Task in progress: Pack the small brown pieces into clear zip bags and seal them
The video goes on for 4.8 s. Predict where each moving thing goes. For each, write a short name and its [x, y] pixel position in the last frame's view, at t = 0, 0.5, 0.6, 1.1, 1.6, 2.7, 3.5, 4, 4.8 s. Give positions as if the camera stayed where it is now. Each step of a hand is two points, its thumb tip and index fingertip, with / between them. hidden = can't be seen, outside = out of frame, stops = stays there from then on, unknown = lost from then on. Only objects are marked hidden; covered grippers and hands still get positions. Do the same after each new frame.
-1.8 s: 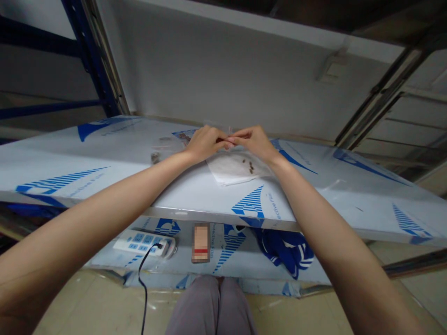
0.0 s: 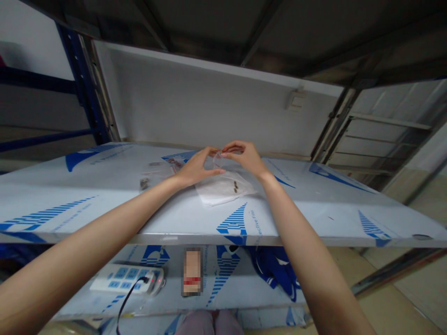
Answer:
small brown piece: [235, 182] [235, 182] [235, 182] [226, 157] hidden hidden hidden hidden hidden
small brown piece: [235, 191] [235, 191] [235, 191] [235, 191] [235, 191] [235, 191] [225, 158] hidden hidden
left hand: [224, 171]/[220, 153] [222, 169]/[218, 152] [222, 169]/[218, 153] [224, 172]/[220, 157] [223, 171]/[220, 156] [224, 169]/[221, 157] [226, 171]/[223, 158] [224, 167]/[220, 157] [216, 149]/[212, 153]
right hand: [222, 154]/[221, 152] [235, 173]/[232, 173] [239, 183]/[237, 183] [225, 162]/[224, 159] [231, 163]/[230, 164] [232, 173]/[236, 174] [227, 156]/[225, 155] [217, 153]/[219, 167] [218, 156]/[219, 147]

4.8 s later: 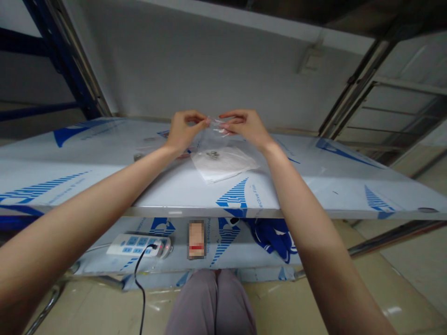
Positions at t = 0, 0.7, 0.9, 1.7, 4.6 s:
clear zip bag: [214, 139] [214, 139] [213, 141] [205, 142] [169, 146]
left hand: [214, 117]/[210, 123] [211, 119]/[208, 128] [212, 121]/[211, 125] [202, 122]/[203, 127] unknown
right hand: [217, 127]/[218, 117] [222, 126]/[221, 130] [221, 127]/[220, 130] [214, 130]/[212, 128] [213, 153]/[209, 153]

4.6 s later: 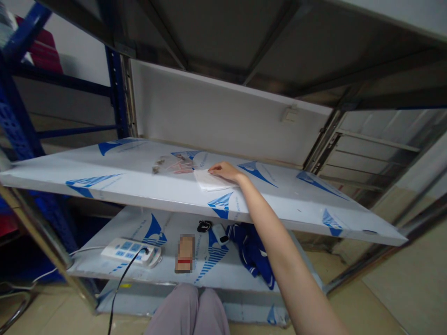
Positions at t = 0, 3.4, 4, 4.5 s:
clear zip bag: [181, 164] hidden hidden [173, 153]

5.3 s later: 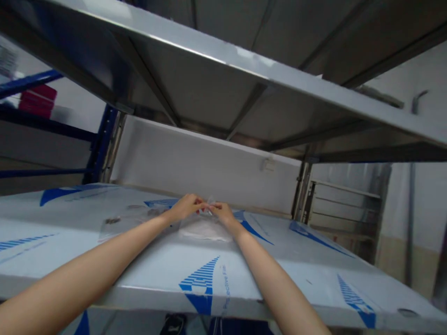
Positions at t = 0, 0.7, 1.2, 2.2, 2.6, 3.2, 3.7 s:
left hand: [209, 204]/[205, 212] [210, 210]/[204, 215] [201, 206]/[196, 211] [202, 203]/[196, 200] [201, 204]/[198, 198] [196, 222]/[194, 222] [198, 215]/[197, 215]
right hand: [207, 205]/[206, 209] [202, 202]/[200, 208] [211, 209]/[209, 214] [215, 199]/[210, 198] [207, 215]/[206, 217] [207, 217]/[207, 218] [208, 219]/[209, 222]

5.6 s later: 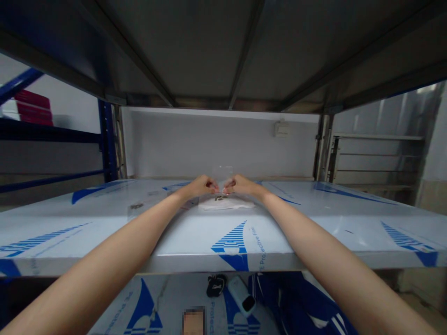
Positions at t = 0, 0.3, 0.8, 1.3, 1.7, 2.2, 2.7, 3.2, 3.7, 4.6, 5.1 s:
clear zip bag: [223, 180] [223, 178] [255, 189] [256, 189] hidden hidden hidden hidden hidden hidden hidden
clear zip bag: hidden hidden [176, 201] [179, 192] [214, 179] [216, 184] [218, 184] [217, 186] [217, 182] [220, 173] [216, 176]
bunch of small brown pieces: hidden hidden hidden hidden [213, 186] [212, 190] [211, 191] [209, 195] [208, 191] [207, 173] [213, 179]
left hand: [218, 192]/[217, 194] [221, 191]/[218, 194] [182, 209]/[180, 201] [184, 189]/[182, 192] [219, 170]/[218, 173] [218, 179]/[216, 184] [223, 181]/[222, 182] [222, 180]/[222, 184] [216, 177]/[215, 181] [217, 175]/[213, 169] [210, 174]/[204, 163]
right hand: [223, 192]/[226, 195] [219, 192]/[223, 194] [251, 182]/[252, 191] [242, 179]/[245, 184] [212, 181]/[209, 174] [221, 176]/[220, 171] [218, 175]/[218, 176] [219, 177]/[220, 176] [223, 175]/[222, 173] [234, 164]/[225, 165] [224, 184]/[221, 187]

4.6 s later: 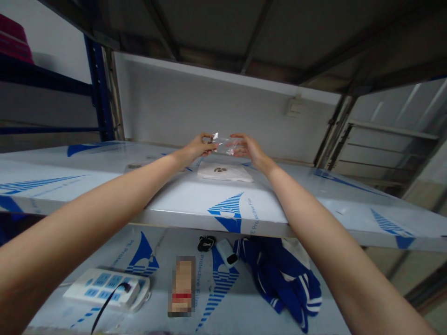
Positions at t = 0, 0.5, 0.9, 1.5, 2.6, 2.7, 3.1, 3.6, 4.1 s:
clear zip bag: [222, 144] [218, 147] [220, 153] [221, 146] [222, 144] [232, 145] [260, 162] [259, 164] [261, 168]
clear zip bag: hidden hidden hidden hidden hidden hidden [177, 165] [178, 163] [185, 158]
bunch of small brown pieces: [209, 141] [215, 149] [219, 168] stops
left hand: [219, 145]/[216, 139] [212, 144]/[207, 131] [217, 150]/[214, 145] [216, 161]/[212, 163] [224, 156]/[219, 162] [221, 150]/[216, 158] [178, 170]/[174, 163] [179, 162]/[177, 161] [185, 151]/[191, 155]
right hand: [239, 136]/[229, 136] [225, 156]/[221, 159] [224, 163]/[223, 167] [224, 160]/[223, 159] [224, 157]/[224, 159] [227, 153]/[226, 158] [257, 150]/[253, 154] [255, 148]/[252, 159] [256, 166]/[255, 169]

